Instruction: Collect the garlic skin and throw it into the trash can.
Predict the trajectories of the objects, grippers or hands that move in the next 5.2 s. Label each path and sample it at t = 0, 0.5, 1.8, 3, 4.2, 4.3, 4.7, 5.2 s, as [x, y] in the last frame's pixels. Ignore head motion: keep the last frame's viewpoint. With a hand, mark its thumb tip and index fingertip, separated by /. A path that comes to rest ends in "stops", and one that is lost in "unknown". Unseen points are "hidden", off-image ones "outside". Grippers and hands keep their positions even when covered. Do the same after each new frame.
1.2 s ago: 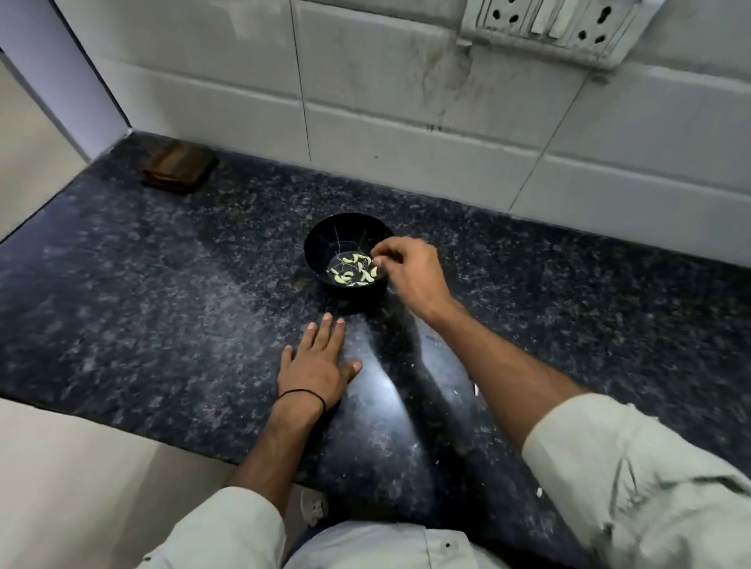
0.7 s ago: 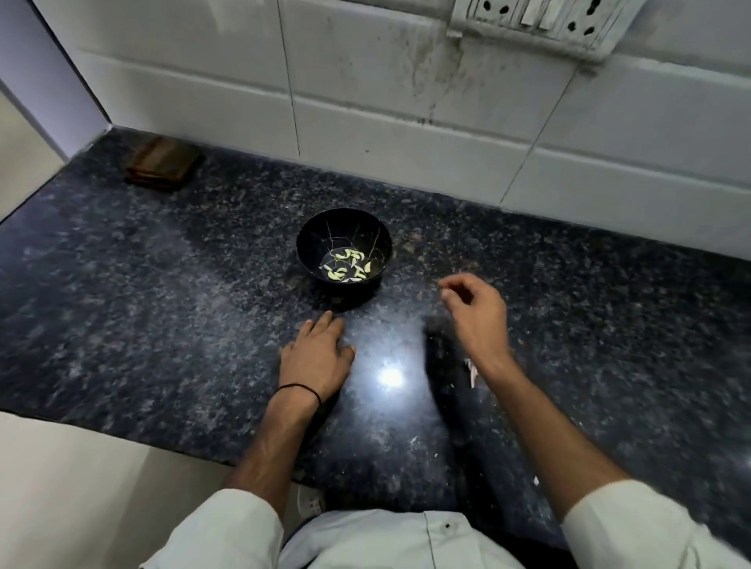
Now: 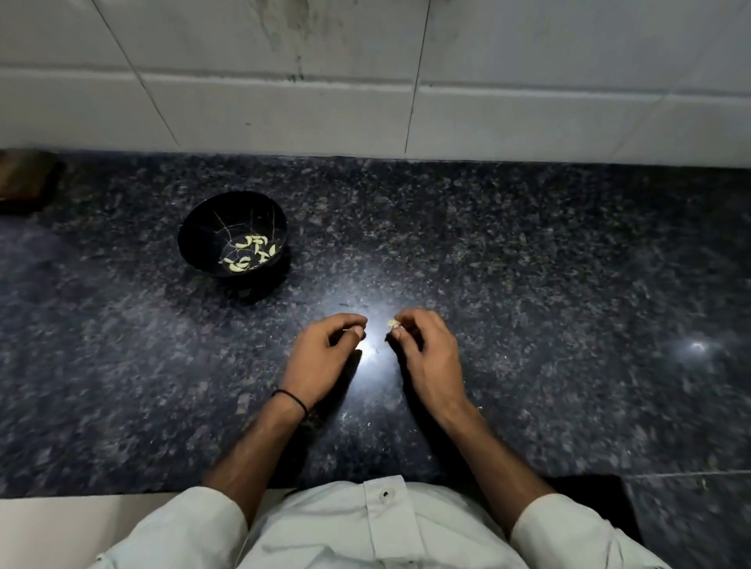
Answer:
papery garlic skins: [394, 324] [378, 325] hidden hidden [367, 502] [370, 500] stops
left hand: [357, 331]/[368, 324] [371, 329]/[375, 317] [361, 369]/[352, 325] [328, 438]/[359, 444] [331, 504]/[342, 482] [335, 510]/[343, 482] [343, 519]/[344, 486] [348, 526]/[335, 485]
right hand: [400, 330]/[397, 324] [383, 332]/[383, 316] [376, 335]/[367, 330] [354, 507]/[337, 489] [391, 358]/[360, 372] [421, 304]/[393, 316] [348, 401]/[336, 419] [375, 393]/[347, 415]

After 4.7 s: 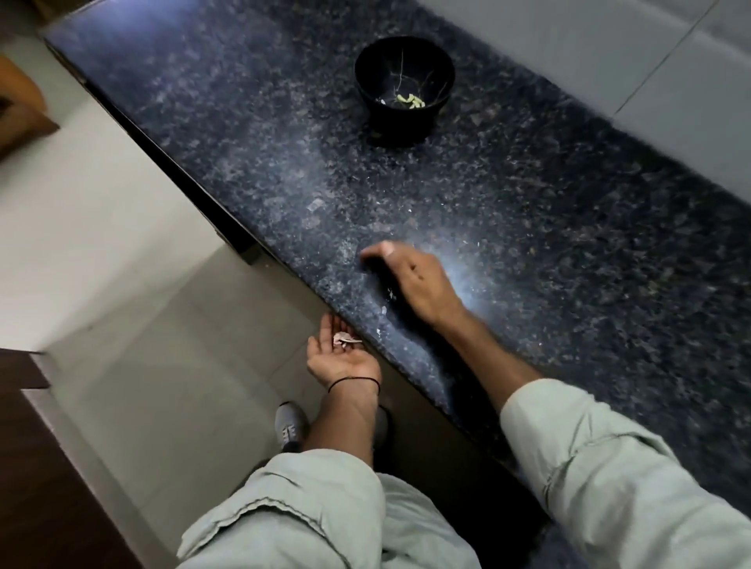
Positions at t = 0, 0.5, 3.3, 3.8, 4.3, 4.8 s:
papery garlic skins: [346, 340] [344, 336] hidden hidden outside outside
right hand: [382, 246]/[364, 259] [406, 255]/[373, 261] [65, 284]/[40, 310] outside outside outside

